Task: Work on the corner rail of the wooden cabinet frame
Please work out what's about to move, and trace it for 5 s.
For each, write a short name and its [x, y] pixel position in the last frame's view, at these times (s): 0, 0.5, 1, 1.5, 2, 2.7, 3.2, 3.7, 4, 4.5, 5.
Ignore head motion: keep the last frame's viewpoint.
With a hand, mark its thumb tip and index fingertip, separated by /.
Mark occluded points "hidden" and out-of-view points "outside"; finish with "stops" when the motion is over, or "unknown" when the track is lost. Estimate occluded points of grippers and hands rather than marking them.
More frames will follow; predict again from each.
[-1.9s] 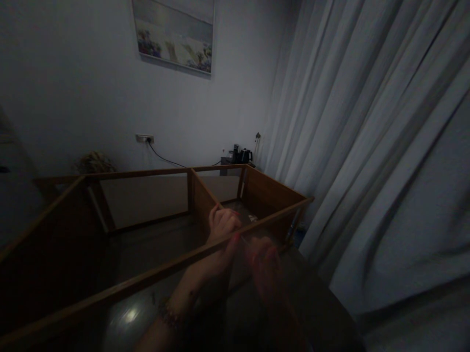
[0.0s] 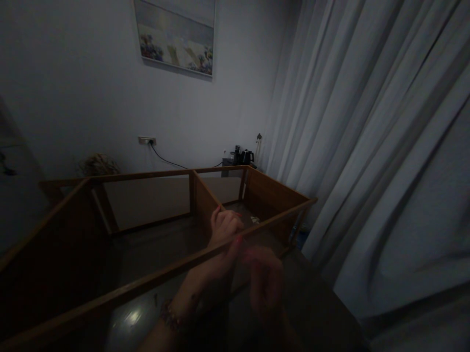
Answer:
left hand: [239, 234]/[244, 237] [239, 231]/[243, 237] [239, 232]/[245, 239] [246, 242]/[252, 238] [244, 241]/[251, 238] [242, 236]/[248, 238] [241, 230]/[245, 238] stops
right hand: [256, 263]/[247, 259] [258, 268]/[243, 269] [261, 267]/[250, 260] [272, 257]/[248, 270] [261, 263]/[246, 264] [260, 259]/[245, 245] [264, 252]/[260, 243] [253, 264]/[244, 262] [252, 268]/[244, 272] [264, 266]/[252, 262] [271, 262]/[248, 269]

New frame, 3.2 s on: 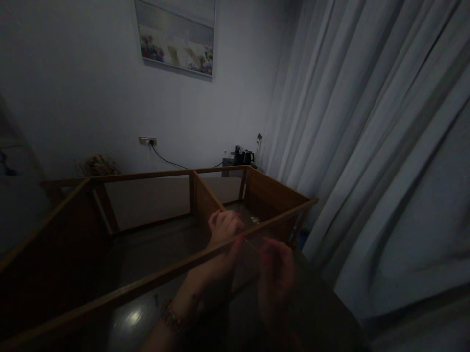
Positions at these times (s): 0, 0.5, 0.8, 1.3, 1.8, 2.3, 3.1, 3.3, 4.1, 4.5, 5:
left hand: [241, 230]/[245, 238] [240, 233]/[244, 236] [239, 235]/[247, 239] [241, 232]/[247, 235] [242, 233]/[245, 237] [245, 238]/[249, 238] [239, 235]/[247, 240] [240, 236]/[248, 241] [244, 238]/[251, 235] [241, 234]/[250, 237] [250, 244]/[252, 237]
right hand: [264, 252]/[260, 243] [253, 264]/[244, 262] [252, 268]/[244, 272] [264, 266]/[252, 262] [271, 262]/[249, 269] [255, 261]/[247, 267] [260, 252]/[261, 253] [261, 252]/[263, 260] [253, 261]/[252, 268] [263, 254]/[249, 254] [260, 259]/[247, 239]

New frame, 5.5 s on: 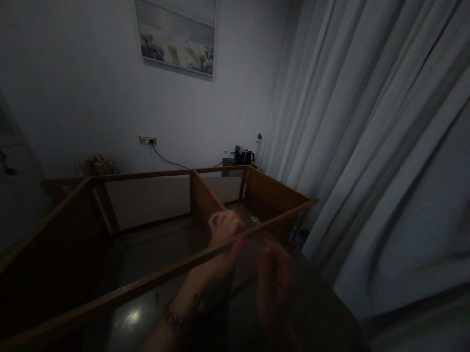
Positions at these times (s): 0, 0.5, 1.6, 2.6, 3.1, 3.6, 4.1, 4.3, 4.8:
right hand: [261, 257]/[259, 244] [254, 264]/[239, 265] [261, 267]/[240, 267] [268, 260]/[248, 267] [274, 256]/[253, 266] [268, 262]/[241, 265] [258, 265]/[240, 257] [255, 263]/[243, 250] [263, 263]/[248, 252]

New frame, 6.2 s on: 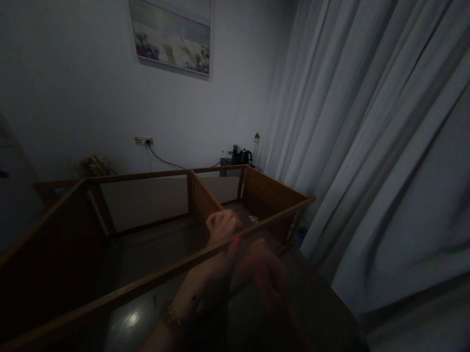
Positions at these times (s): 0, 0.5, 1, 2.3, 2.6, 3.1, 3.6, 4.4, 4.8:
right hand: [258, 264]/[239, 270] [256, 268]/[239, 268] [244, 274]/[244, 271] [266, 245]/[254, 241] [264, 255]/[251, 246] [261, 256]/[262, 275] [257, 257]/[256, 278] [254, 265]/[242, 262] [255, 267]/[248, 264]

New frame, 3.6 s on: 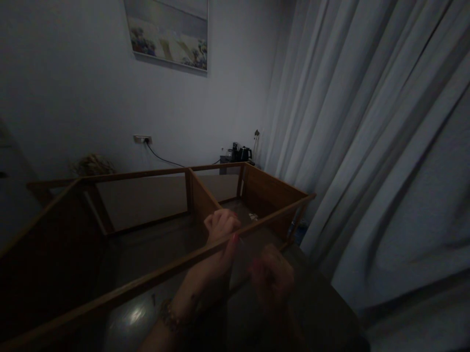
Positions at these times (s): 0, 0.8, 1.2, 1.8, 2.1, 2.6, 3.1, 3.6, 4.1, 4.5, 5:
right hand: [256, 256]/[255, 277] [252, 264]/[240, 261] [254, 267]/[246, 263] [248, 270]/[243, 264] [257, 257]/[250, 264] [264, 245]/[258, 239] [262, 257]/[258, 256] [257, 253]/[253, 279] [256, 258]/[248, 280] [256, 266]/[242, 260] [254, 263]/[238, 254]

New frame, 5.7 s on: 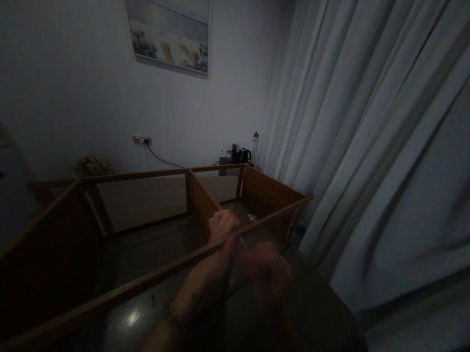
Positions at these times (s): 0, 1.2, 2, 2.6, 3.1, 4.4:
right hand: [250, 259]/[242, 261] [263, 257]/[252, 252] [259, 249]/[259, 276] [267, 253]/[259, 249] [255, 269]/[243, 256] [252, 258]/[247, 255]

